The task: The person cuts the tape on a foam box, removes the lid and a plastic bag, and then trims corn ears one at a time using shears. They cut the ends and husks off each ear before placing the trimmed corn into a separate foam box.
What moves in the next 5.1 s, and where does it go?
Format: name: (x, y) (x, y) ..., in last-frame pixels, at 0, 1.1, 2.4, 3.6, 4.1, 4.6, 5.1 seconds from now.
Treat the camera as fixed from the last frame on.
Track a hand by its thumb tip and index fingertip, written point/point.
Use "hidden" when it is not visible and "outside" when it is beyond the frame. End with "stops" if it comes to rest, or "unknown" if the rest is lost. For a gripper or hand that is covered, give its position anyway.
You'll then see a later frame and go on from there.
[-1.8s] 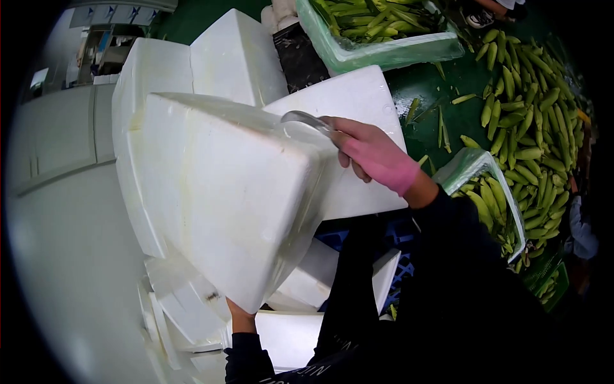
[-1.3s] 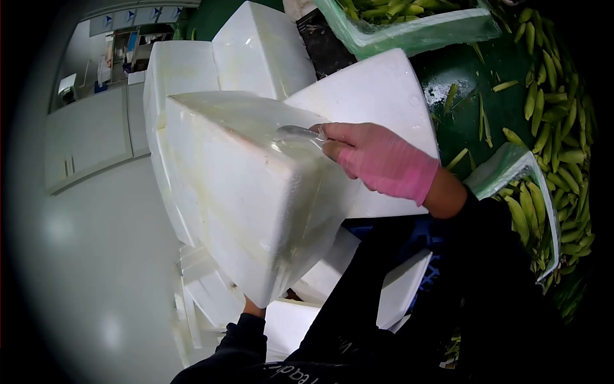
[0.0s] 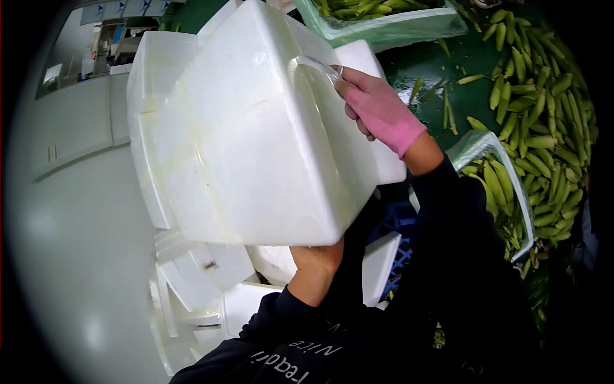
white foam box of corn: (269, 139) (224, 160) stops
white foam lid: hidden (219, 187) (219, 187) (224, 155) (106, 211) (125, 212) (134, 217)
curved metal knife: (321, 67) (238, 277) (462, 198) hidden hidden (142, 133) hidden
left hand: (288, 215)/(304, 194) (354, 343)/(350, 336) (325, 334)/(323, 328) (271, 225)/(284, 214) (144, 299)/(145, 311) (137, 255)/(139, 254) (134, 255)/(134, 254)
right hand: (343, 88)/(332, 88) (248, 283)/(242, 274) (469, 214)/(476, 215) outside unknown

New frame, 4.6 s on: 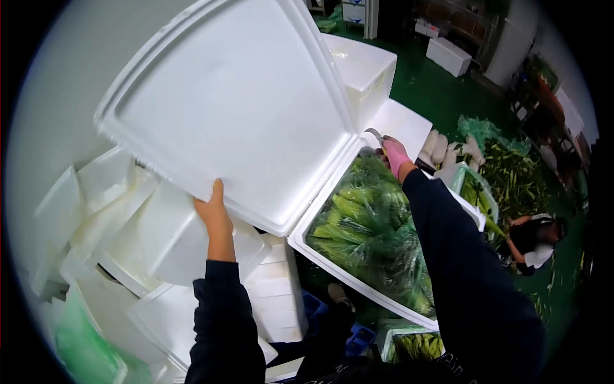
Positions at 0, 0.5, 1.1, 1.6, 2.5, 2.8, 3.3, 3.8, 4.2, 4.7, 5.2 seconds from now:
white foam lid: (230, 110) (239, 134) hidden hidden hidden hidden hidden hidden hidden hidden hidden
curved metal knife: (378, 137) hidden hidden (447, 326) (539, 280) (561, 262) hidden hidden hidden hidden (417, 303)
green plastic liner bag: (379, 235) (379, 235) (379, 235) (379, 235) (391, 262) (438, 260) (407, 230) (391, 246) stops
right hand: (382, 139)/(379, 136) (336, 186)/(339, 187) (392, 317)/(389, 312) (439, 345)/(436, 338) (439, 275)/(438, 265) (552, 261)/(550, 257) (491, 212)/(496, 205) (457, 282)/(457, 279) (462, 303)/(464, 292) (427, 359)/(425, 355) (421, 305)/(422, 298)

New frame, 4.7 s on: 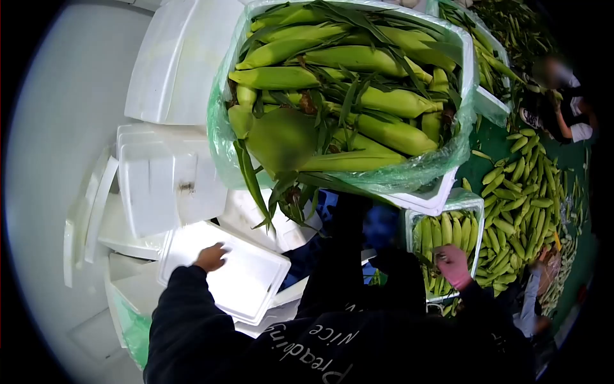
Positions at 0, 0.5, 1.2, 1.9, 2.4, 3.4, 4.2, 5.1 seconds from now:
white foam box of corn: (345, 101) (345, 101) (345, 101) (341, 87) (334, 82) (342, 112) (381, 82) (353, 64)
curved metal knife: hidden (368, 173) (429, 163) (468, 157) outside hidden hidden hidden
green plastic liner bag: (341, 110) (341, 110) (341, 110) (341, 92) (328, 76) (334, 84) (486, 171) (491, 180)
large corn ear with long leaves: (248, 134) (261, 142) (278, 91) (278, 91) (278, 91) (278, 91) hidden hidden
slender green corn ear: (350, 162) (338, 173) (487, 242) hidden hidden hidden hidden hidden
left hand: (223, 259)/(226, 250) (262, 137)/(257, 119) (277, 266)/(275, 252) (213, 101)/(213, 102) (227, 96)/(221, 100) (227, 104)/(216, 109) (426, 202)/(433, 182) (420, 199)/(428, 185)
right hand: (441, 257)/(437, 251) (376, 176)/(377, 164) (494, 248)/(492, 254) (459, 170)/(462, 170) outside outside (384, 347)/(384, 342) (374, 374)/(370, 370)

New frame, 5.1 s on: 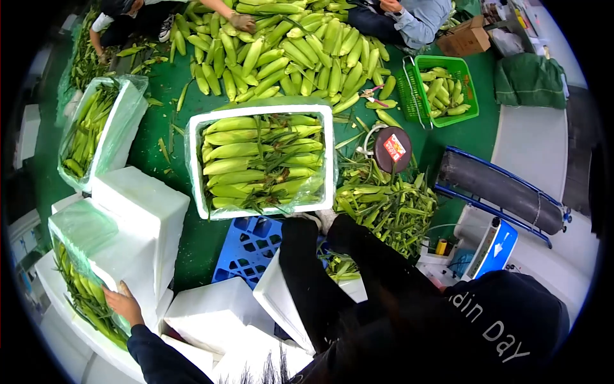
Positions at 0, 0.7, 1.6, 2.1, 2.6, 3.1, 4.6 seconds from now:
white foam box of corn: (96, 269) (105, 288) stops
green plastic liner bag: (84, 240) (85, 261) stops
left hand: (124, 279)/(105, 289) (217, 226)/(185, 224) (365, 168)/(361, 161) (363, 185)/(359, 183) (367, 167)/(362, 159) (345, 195)/(335, 194) (322, 260)/(311, 256)
right hand: (399, 284)/(394, 284) (413, 185)/(412, 187) (395, 127)/(389, 123) (381, 120)/(372, 115) (391, 130)/(383, 126) (395, 135)/(389, 131) (374, 101)/(374, 100)

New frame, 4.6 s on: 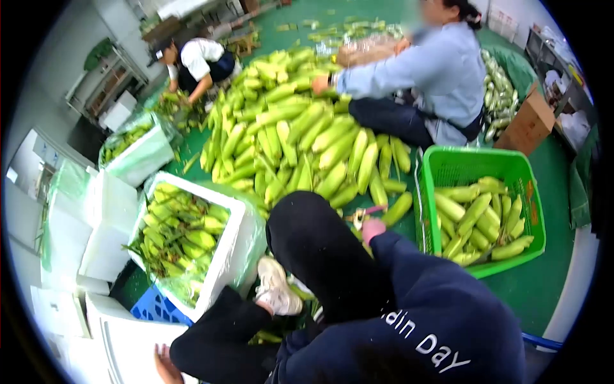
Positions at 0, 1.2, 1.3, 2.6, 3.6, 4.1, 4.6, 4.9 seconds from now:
pink-handled shears: (363, 215) (316, 246) (302, 247) (270, 276) (262, 251) (252, 264) (246, 290) (240, 298)
plump green corn ear: hidden hidden hidden (246, 304) (259, 278) (246, 284) (222, 307) (215, 317)
left hand: (154, 353)/(155, 343) (317, 286)/(306, 270) (306, 292)/(299, 275) (237, 313)/(254, 303) (242, 287)/(240, 282) (256, 292)/(241, 280) (220, 302)/(226, 293) (220, 318)/(215, 307)
right hand: (362, 227)/(365, 227) (313, 285)/(296, 259) (303, 286)/(284, 265) (278, 298)/(261, 285) (250, 266)/(250, 245) (243, 280)/(242, 273) (253, 307)/(244, 292) (245, 310)/(234, 291)

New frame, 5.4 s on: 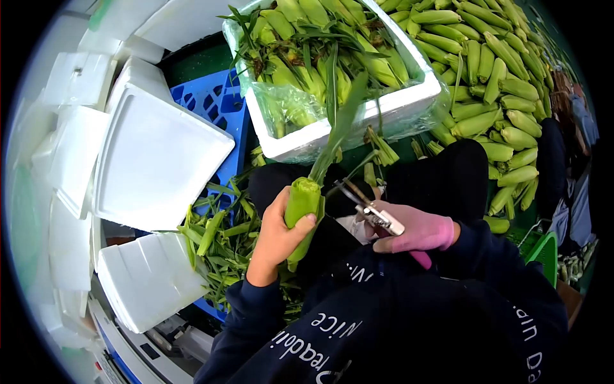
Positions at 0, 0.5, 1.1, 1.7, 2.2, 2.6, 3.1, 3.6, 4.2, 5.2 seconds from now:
pink-handled shears: (376, 217) (370, 198) (359, 201) (352, 215) (412, 174) (394, 171) (444, 172) (462, 172) (480, 160) (462, 178)
plump green corn ear: (302, 213) (244, 182) (297, 182) (291, 205) (286, 224) (262, 188) (396, 194) (433, 175) (436, 170) (316, 125)
left hand: (316, 215)/(309, 195) (185, 178)/(204, 168) (245, 194)/(265, 174) (240, 191)/(267, 164) (263, 183)/(291, 182) (252, 187)/(248, 164) (386, 205)/(408, 171) (440, 182)/(427, 156) (414, 151)/(420, 136) (310, 116)/(311, 101)
right hand: (376, 248)/(365, 227) (365, 221)/(364, 184) (350, 215)/(357, 195) (345, 240)/(341, 209) (412, 190)/(410, 176) (398, 177)/(404, 163) (433, 203)/(424, 182) (449, 182)/(453, 163) (472, 168)/(459, 156) (449, 188)/(443, 172)

